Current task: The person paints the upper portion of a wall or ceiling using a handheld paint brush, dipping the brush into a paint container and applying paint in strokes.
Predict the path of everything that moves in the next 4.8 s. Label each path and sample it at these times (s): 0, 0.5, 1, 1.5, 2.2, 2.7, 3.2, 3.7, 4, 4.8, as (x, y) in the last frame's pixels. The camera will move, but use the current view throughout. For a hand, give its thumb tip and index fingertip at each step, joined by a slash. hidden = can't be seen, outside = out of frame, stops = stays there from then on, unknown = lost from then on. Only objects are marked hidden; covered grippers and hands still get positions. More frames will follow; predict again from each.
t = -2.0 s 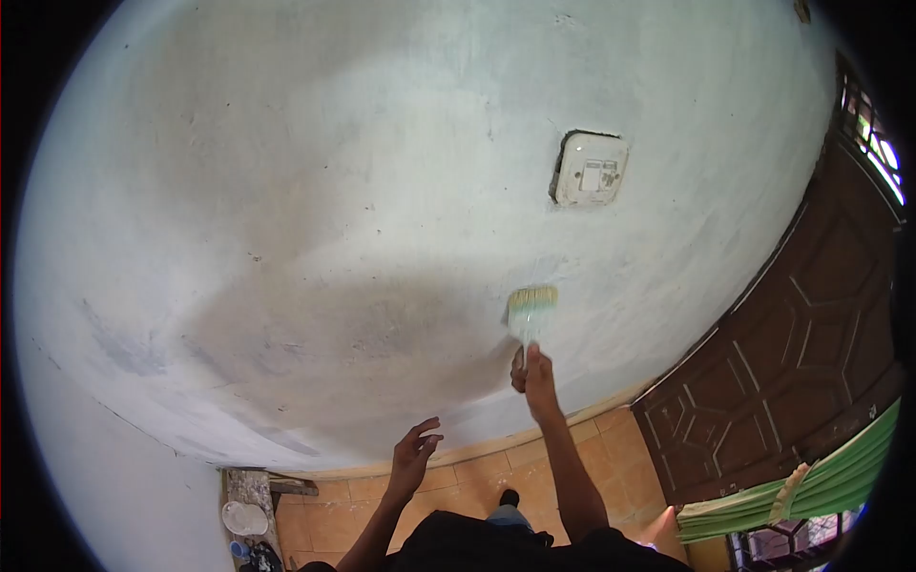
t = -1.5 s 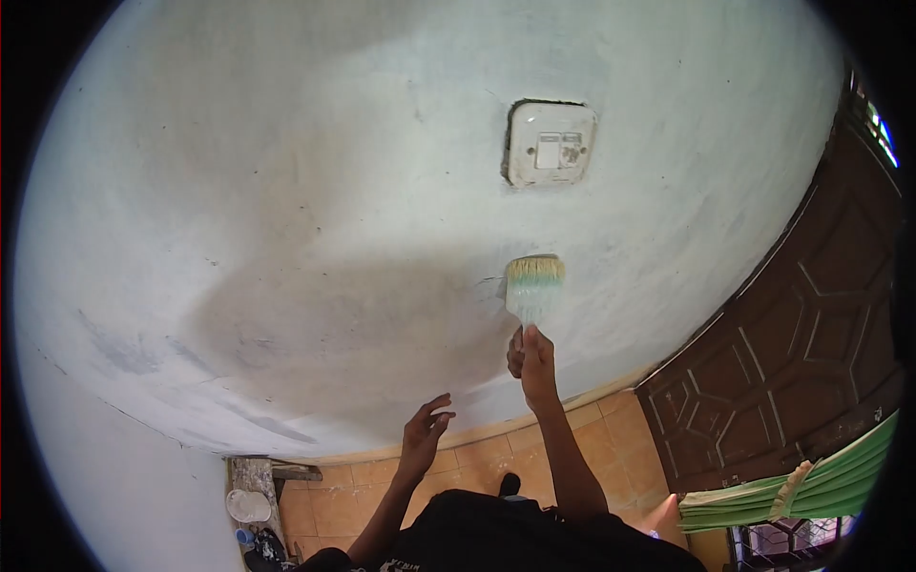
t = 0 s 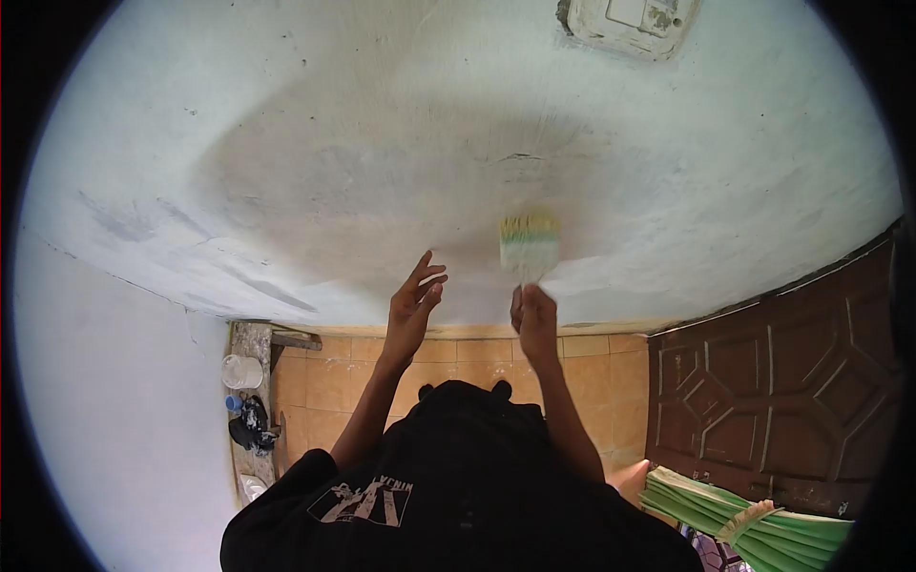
wide paint brush with yellow-green bristles: (528, 259) (503, 268) (507, 273) (512, 267) (520, 251) (499, 254) (498, 251) (484, 272) (482, 274) (476, 281)
left hand: (439, 286)/(441, 267) (436, 287)/(428, 256) (438, 289)/(431, 258) (460, 290)/(443, 251) (453, 286)/(450, 261) (442, 286)/(443, 268) (433, 289)/(432, 264) (433, 286)/(420, 251) unknown
right hand: (529, 283)/(521, 309) (504, 293)/(497, 321) (510, 291)/(505, 320) (508, 291)/(505, 313) (512, 280)/(508, 305) (501, 281)/(492, 312) (502, 275)/(497, 307) (487, 291)/(485, 320) unknown

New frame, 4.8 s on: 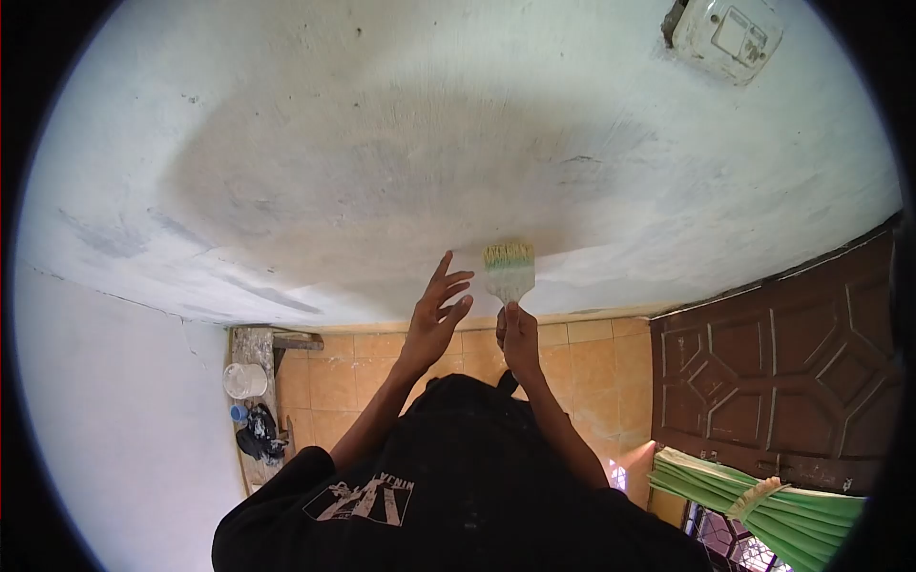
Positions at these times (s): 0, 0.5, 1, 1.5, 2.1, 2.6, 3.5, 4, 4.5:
wide paint brush with yellow-green bristles: (510, 280) (516, 275) (507, 268) (502, 262) (506, 271) (496, 280) (501, 232) (510, 222) (508, 214)
left hand: (470, 297)/(467, 270) (468, 297)/(458, 262) (444, 296)/(432, 258) (443, 303)/(427, 259) (458, 298)/(436, 258) (451, 300)/(428, 256) (439, 299)/(424, 258) (431, 296)/(418, 258) (432, 297)/(417, 256)
right hand: (513, 301)/(506, 330) (517, 293)/(509, 320) (507, 292)/(498, 321) (503, 285)/(494, 313) (510, 292)/(504, 320) (501, 297)/(498, 325) (503, 256)/(494, 289) (513, 251)/(497, 285) (511, 246)/(499, 281)

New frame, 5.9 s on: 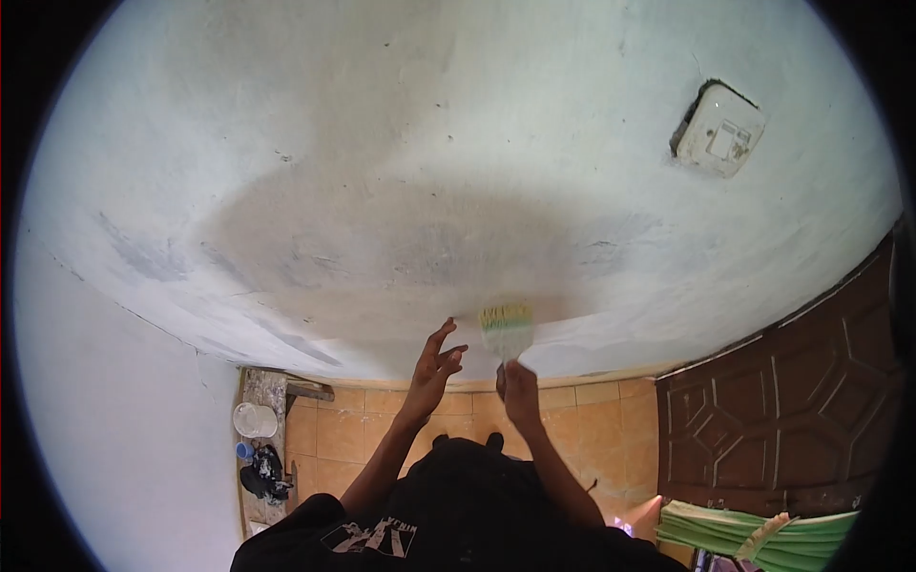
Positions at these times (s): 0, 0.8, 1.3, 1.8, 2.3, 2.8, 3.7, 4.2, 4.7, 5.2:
wide paint brush with yellow-green bristles: (507, 337) (538, 298) (545, 289) (538, 289) (537, 304) (524, 314) (508, 346) (495, 346) (501, 336) (503, 320)
left hand: (459, 354)/(454, 325) (463, 355)/(459, 328) (471, 359)/(478, 343) (461, 359)/(468, 347) (460, 358)/(468, 347) (467, 357)/(472, 346) (456, 353)/(455, 332) (450, 353)/(450, 331) (449, 355)/(443, 325) (447, 358)/(441, 323)
right hand: (510, 364)/(504, 388) (539, 320)/(529, 349) (547, 318)/(531, 347) (540, 314)/(528, 347) (538, 324)/(524, 354) (525, 337)/(517, 366) (510, 364)/(504, 386) (500, 365)/(494, 389) (504, 355)/(497, 380) (501, 340)/(493, 364)

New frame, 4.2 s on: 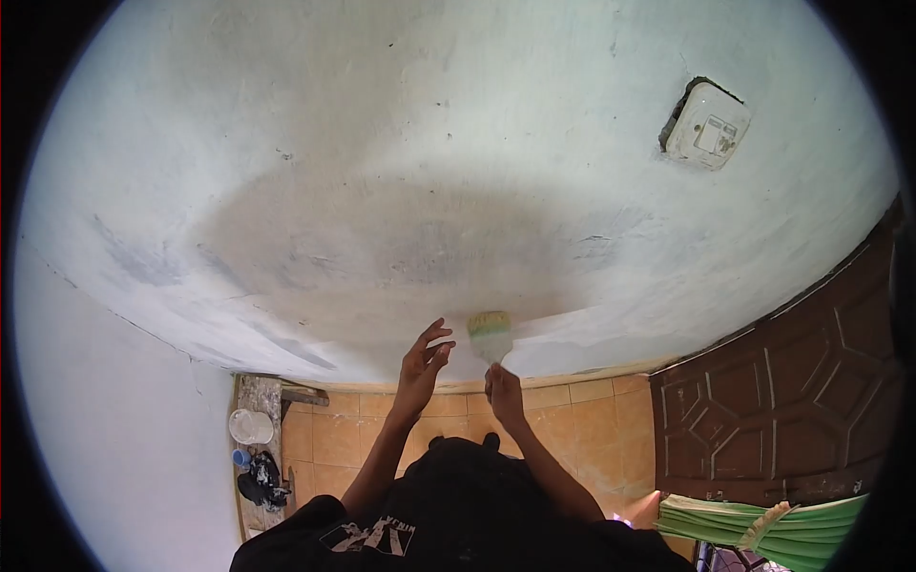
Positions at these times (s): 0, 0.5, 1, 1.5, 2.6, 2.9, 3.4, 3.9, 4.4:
wide paint brush with yellow-green bristles: (491, 343) (497, 333) (498, 317) (505, 302) (486, 309) (474, 329) (471, 338) (456, 345) (461, 338)
left hand: (447, 351)/(446, 329) (446, 352)/(439, 323) (444, 355)/(437, 321) (444, 356)/(436, 323) (428, 349)/(429, 332) (418, 350)/(412, 324) stops
right hand: (496, 362)/(491, 386) (500, 352)/(493, 377) (497, 337)/(489, 361) (506, 324)/(496, 348) (489, 328)/(484, 355) (475, 354)/(470, 379) (474, 361)/(468, 385) (464, 362)/(459, 387) (464, 361)/(461, 385)

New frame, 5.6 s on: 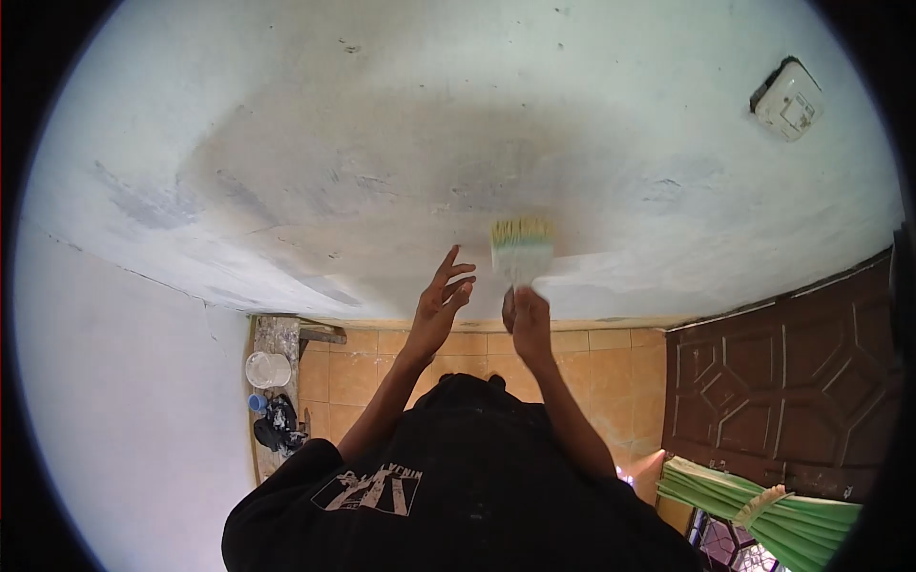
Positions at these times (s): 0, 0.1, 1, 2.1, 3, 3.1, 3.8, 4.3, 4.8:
wide paint brush with yellow-green bristles: (521, 260) (531, 224) (487, 274) (474, 283) (430, 229) (426, 264) (394, 260) (386, 273) (370, 274)
left hand: (470, 287)/(465, 258) (473, 287)/(470, 258) (427, 281)/(428, 259) (423, 309)/(418, 281) unknown
right hand: (523, 287)/(514, 313) (534, 249)/(523, 282) (493, 295)/(489, 320) (482, 305)/(480, 331) (425, 254)/(424, 282) (426, 285)/(425, 311) (393, 286)/(387, 312) (384, 291)/(385, 317) (375, 291)/(381, 311)

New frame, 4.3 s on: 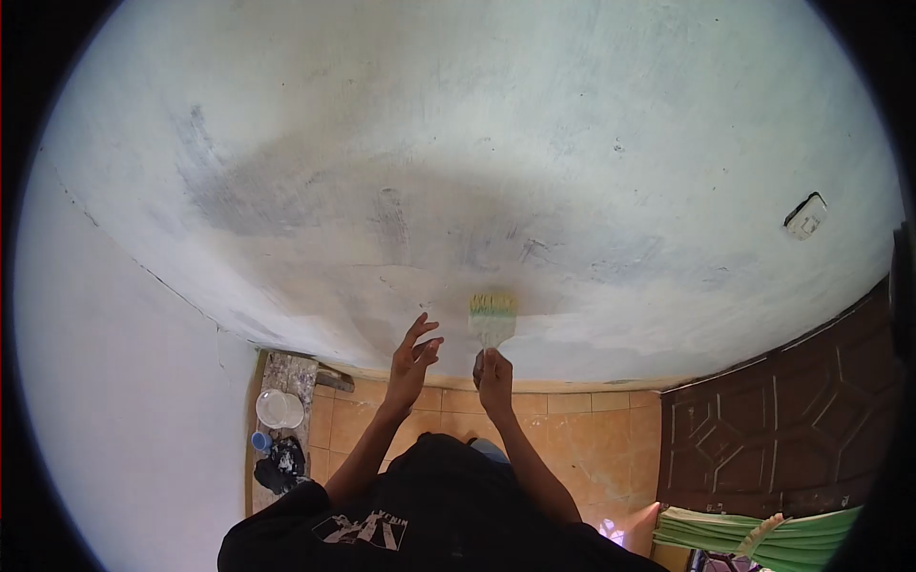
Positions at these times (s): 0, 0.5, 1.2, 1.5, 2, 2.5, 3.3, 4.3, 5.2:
wide paint brush with yellow-green bristles: (492, 327) (468, 327) (464, 291) (450, 315) (412, 301) (391, 301) (376, 304) (390, 329) (351, 334)
left hand: (437, 341)/(433, 321) (441, 335)/(436, 316) (419, 358)/(412, 339) (383, 352)/(380, 335) (323, 327)/(327, 311) (305, 314)/(302, 288) (316, 324)/(319, 307) (324, 326)/(323, 307) (291, 413)/(292, 404)
right hand: (492, 345)/(484, 369) (474, 343)/(471, 363) (467, 319)/(464, 345) (453, 337)/(452, 359) (411, 323)/(409, 348) (386, 322)/(384, 348) (367, 321)/(364, 344) (387, 345)/(385, 366) (348, 349)/(348, 365)

